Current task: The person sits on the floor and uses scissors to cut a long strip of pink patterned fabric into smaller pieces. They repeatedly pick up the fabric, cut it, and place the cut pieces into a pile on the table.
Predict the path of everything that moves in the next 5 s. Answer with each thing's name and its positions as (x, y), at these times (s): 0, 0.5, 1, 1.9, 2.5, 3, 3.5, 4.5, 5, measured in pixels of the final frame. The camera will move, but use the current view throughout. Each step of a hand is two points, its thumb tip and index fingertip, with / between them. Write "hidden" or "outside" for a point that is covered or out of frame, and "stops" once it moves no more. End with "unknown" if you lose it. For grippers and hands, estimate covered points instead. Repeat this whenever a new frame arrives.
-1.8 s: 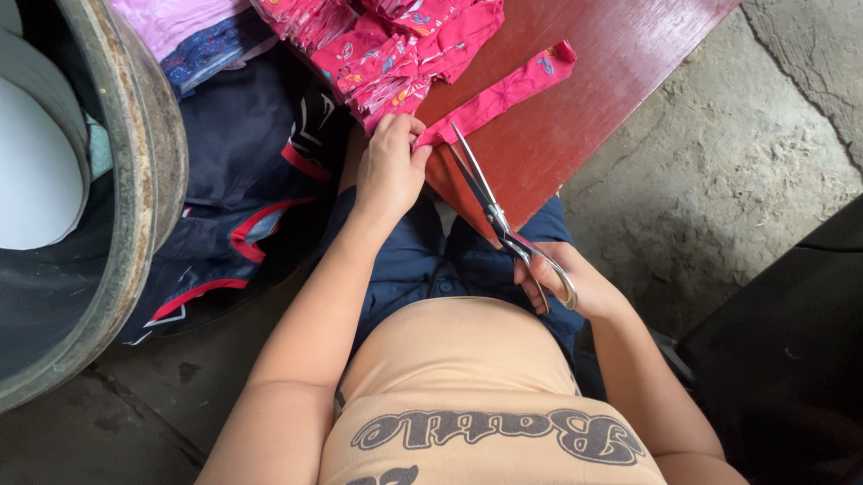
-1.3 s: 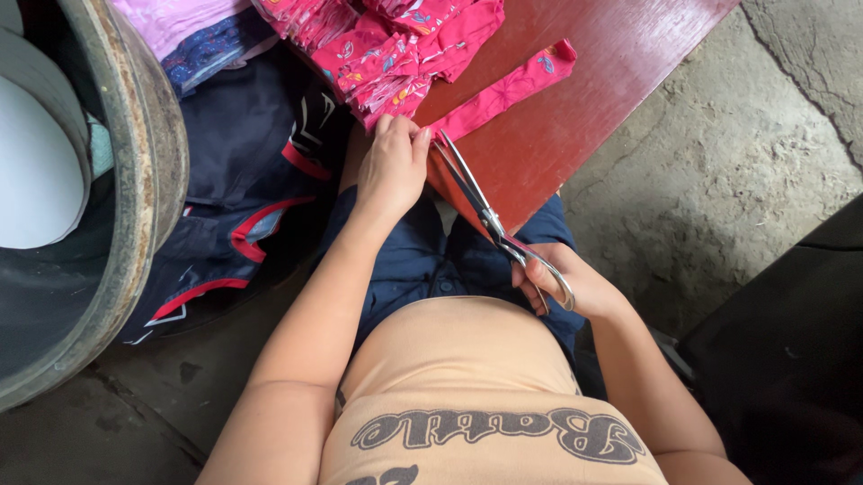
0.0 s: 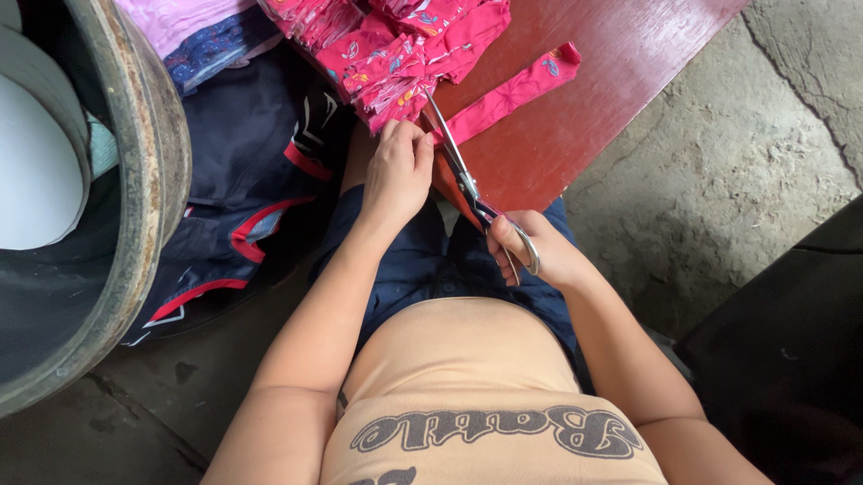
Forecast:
large silver scissors: (471, 190) (473, 189) (477, 194) (477, 192) (475, 186) (494, 191) (552, 135) (504, 230) (486, 200)
right hand: (499, 217)/(498, 251) (494, 226)/(508, 252) (497, 233)/(512, 255) (502, 236)/(513, 252) (501, 221)/(513, 247) (539, 231)/(527, 258) (586, 178)/(541, 206) (550, 281)/(539, 291) (533, 239)/(524, 254)

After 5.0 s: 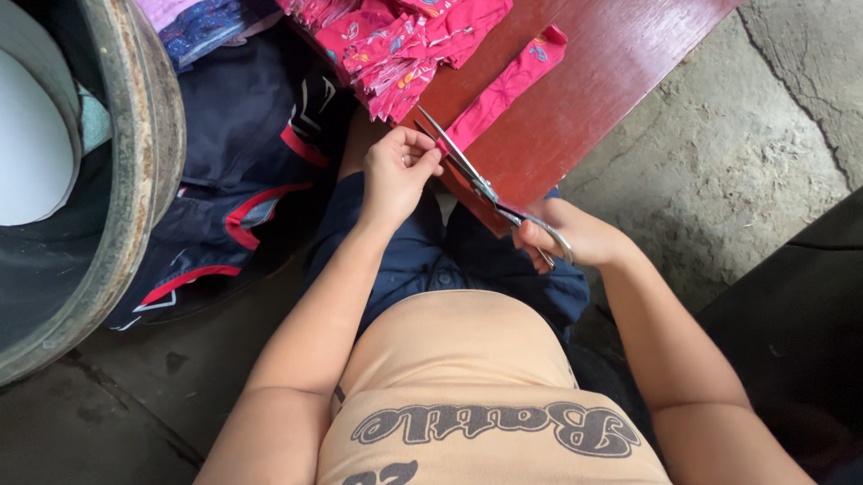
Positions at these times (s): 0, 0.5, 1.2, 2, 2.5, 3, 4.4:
left hand: (437, 150)/(432, 148) (442, 154)/(435, 151) (441, 158)/(442, 158) (445, 157)/(444, 167) (446, 160)/(445, 167) (443, 159)/(443, 166) (446, 166)/(446, 169)
right hand: (531, 229)/(521, 245) (530, 217)/(529, 234) (511, 229)/(514, 237) (513, 227)/(498, 224) (515, 230)/(511, 234) (508, 228)/(519, 239) (502, 233)/(516, 229)

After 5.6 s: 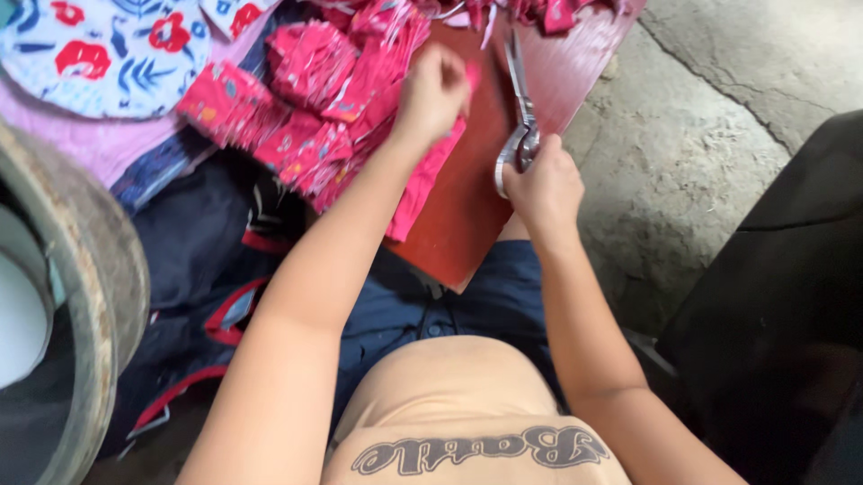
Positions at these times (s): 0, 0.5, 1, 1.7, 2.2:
large silver scissors: (525, 119) (538, 85) (537, 76) stops
long pink patterned fabric strip: (431, 162) (451, 137) (430, 166) (411, 159) (431, 152)
left hand: (467, 81)/(456, 70) (464, 152)/(451, 107) (418, 192)/(432, 164) (454, 159)/(446, 136) (450, 145)/(444, 136)
right hand: (510, 160)/(538, 154) (506, 145)/(526, 132) (481, 140)/(479, 133) (478, 153)/(481, 148) (493, 136)/(497, 133)

